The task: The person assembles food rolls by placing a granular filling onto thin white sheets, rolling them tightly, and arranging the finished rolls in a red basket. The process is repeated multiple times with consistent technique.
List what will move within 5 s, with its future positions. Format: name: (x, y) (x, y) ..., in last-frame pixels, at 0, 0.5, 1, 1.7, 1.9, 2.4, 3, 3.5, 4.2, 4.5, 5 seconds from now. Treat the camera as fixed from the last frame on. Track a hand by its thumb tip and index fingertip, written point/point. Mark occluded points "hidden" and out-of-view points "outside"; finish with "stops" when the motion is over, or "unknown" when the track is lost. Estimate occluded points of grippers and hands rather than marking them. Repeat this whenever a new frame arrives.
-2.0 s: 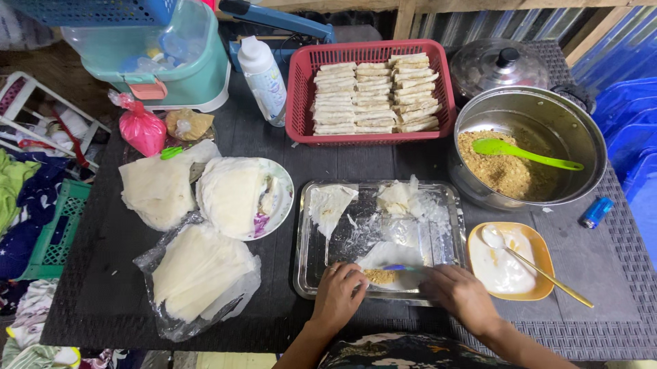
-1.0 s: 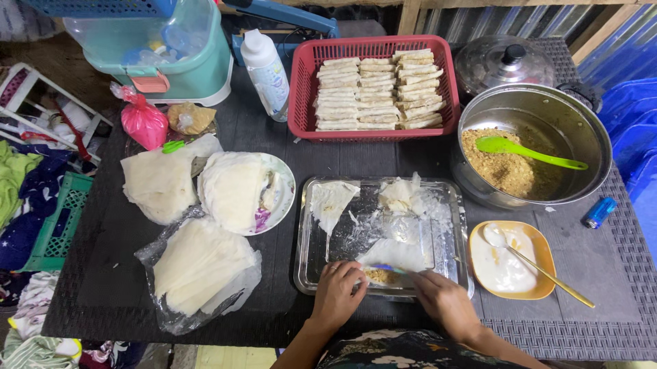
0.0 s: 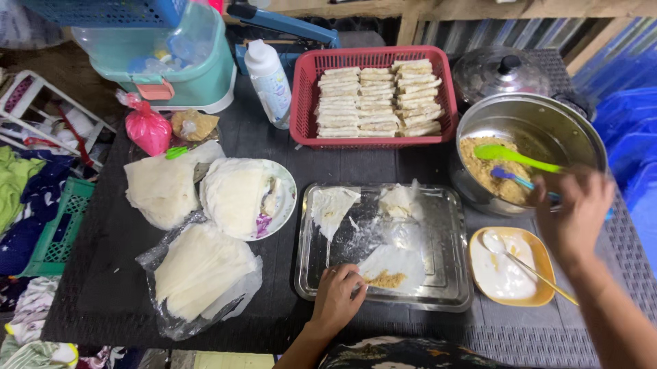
small blue spoon: (526, 183) (533, 195) stops
thin white roll wrapper: (392, 271) (389, 264) (387, 259) (390, 261) (391, 260) (386, 258) (389, 261) (390, 266) (387, 263) (384, 264) (391, 260)
left hand: (364, 286)/(359, 285) (363, 278)/(359, 279) (364, 260)/(363, 255) (375, 274)/(377, 256) (370, 273)/(373, 258) (374, 263)/(367, 252) (388, 290)/(386, 270) (396, 294)/(394, 265) (379, 279)/(371, 264) (364, 274)/(349, 269) (382, 282)/(383, 271)
right hand: (540, 189)/(543, 186) (408, 284)/(406, 274) (407, 273)/(391, 255) (403, 280)/(401, 265) (406, 279)/(403, 268) (406, 279)/(394, 258) (400, 281)/(395, 266) (414, 272)/(426, 268) (397, 287)/(393, 272) stops

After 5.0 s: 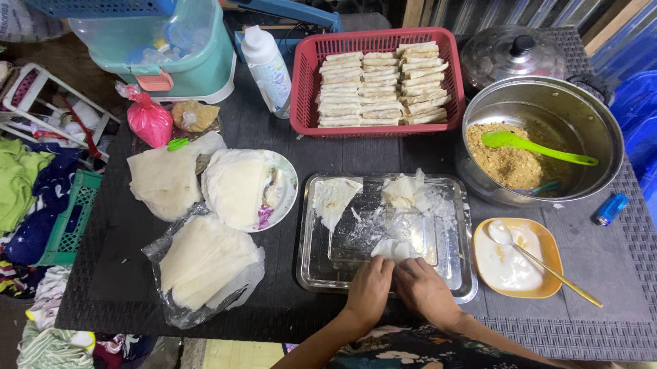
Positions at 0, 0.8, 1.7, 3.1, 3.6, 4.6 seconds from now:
left hand: (385, 276)/(387, 264) (400, 290)/(393, 260) (401, 290)/(395, 263) (397, 291)/(391, 269) (398, 291)/(395, 261) (388, 279)/(394, 265)
right hand: (401, 286)/(395, 268) (479, 269)/(487, 244) (440, 253)/(398, 235) (398, 268)/(359, 250) (424, 244)/(380, 239) (423, 272)/(401, 248)

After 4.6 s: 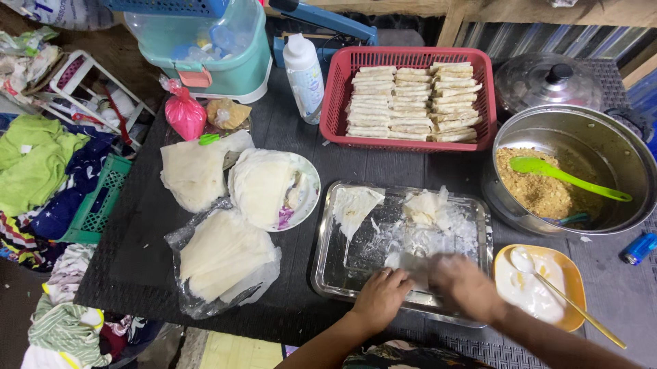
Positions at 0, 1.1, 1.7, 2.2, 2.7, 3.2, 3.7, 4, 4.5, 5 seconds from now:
left hand: (401, 294)/(408, 281) (398, 274)/(401, 274) (401, 276)/(401, 274) (397, 280)/(398, 272) (396, 274)/(395, 270) (392, 274)/(396, 273) (393, 272)/(405, 266) (392, 271)/(407, 269) (394, 266)/(394, 264) (396, 265)/(402, 264)
right hand: (438, 291)/(417, 264) (419, 285)/(413, 272) (414, 283)/(406, 269) (415, 281)/(410, 266) (418, 289)/(409, 265) (416, 285)/(410, 264) (422, 285)/(414, 267) (420, 283)/(416, 269) (422, 283)/(419, 262) (422, 277)/(418, 260)

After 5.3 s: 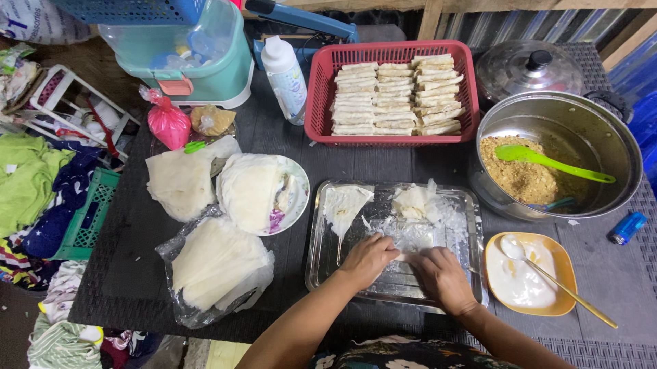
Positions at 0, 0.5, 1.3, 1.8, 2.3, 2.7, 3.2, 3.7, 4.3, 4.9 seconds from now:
right hand: (415, 269)/(410, 254) (418, 267)/(414, 251) (423, 258)/(417, 259) (423, 261)/(415, 250) (441, 262)/(440, 236) (503, 290)/(513, 270) (428, 271)/(413, 257) (452, 267)/(409, 251) (489, 275)/(490, 259) (459, 278)/(426, 256)

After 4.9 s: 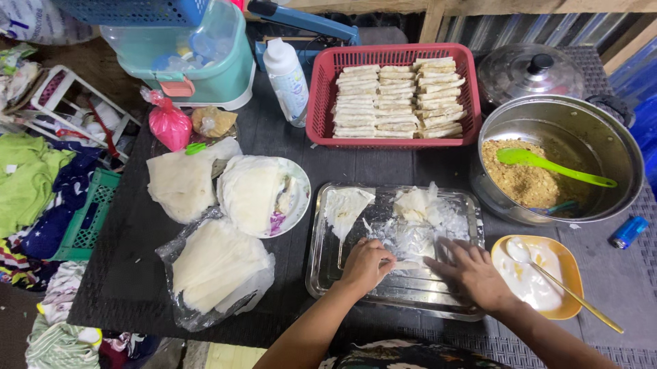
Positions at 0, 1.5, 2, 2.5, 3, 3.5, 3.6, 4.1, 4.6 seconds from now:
thin white roll wrapper: (403, 265) (407, 286) (411, 278) (412, 265) (399, 192) (371, 134) (362, 122) (347, 114) hidden
left hand: (391, 268)/(391, 263) (403, 290)/(404, 282) (404, 279)/(409, 271) (405, 265)/(411, 259) (393, 201)/(394, 195) (363, 139)/(358, 138) (355, 127)/(351, 124) (339, 124)/(335, 119) (235, 197)/(233, 195)
right hand: (458, 279)/(424, 257) (423, 290)/(407, 282) (426, 275)/(419, 269) (421, 259)/(419, 237) (409, 187)/(407, 177) (384, 136)/(383, 127) (376, 125)/(374, 118) (357, 124)/(352, 106) (386, 159)/(384, 138)

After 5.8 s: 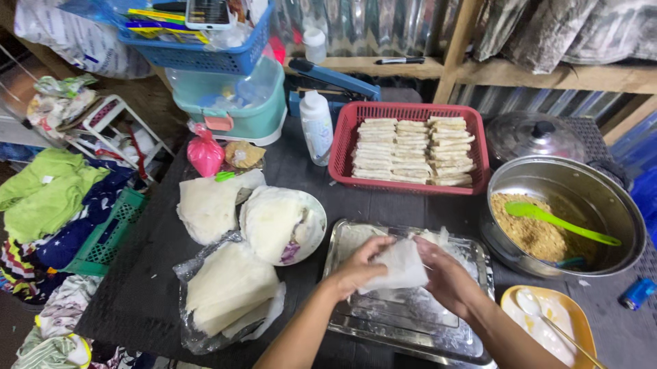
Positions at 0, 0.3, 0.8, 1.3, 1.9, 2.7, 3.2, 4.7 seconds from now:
small blue spoon: (570, 262) (570, 262) hidden hidden (566, 245) (536, 241) (426, 306) (446, 320)
thin white roll wrapper: (396, 266) (429, 300) (420, 312) (421, 309) (422, 308) (418, 303) (406, 301) (407, 301)
left hand: (389, 273)/(396, 240) (415, 300)/(415, 281) (402, 301)/(406, 294) (406, 299)/(408, 292) (400, 310)/(396, 284) (396, 334)/(402, 307) (374, 316)/(379, 311) (382, 317)/(380, 317)
right hand: (427, 250)/(411, 242) (457, 297)/(451, 275) (585, 256)/(581, 255) (580, 258)/(581, 261) (580, 248)/(568, 243) (568, 252)/(548, 229) (445, 313)/(442, 309) (475, 338)/(465, 320)

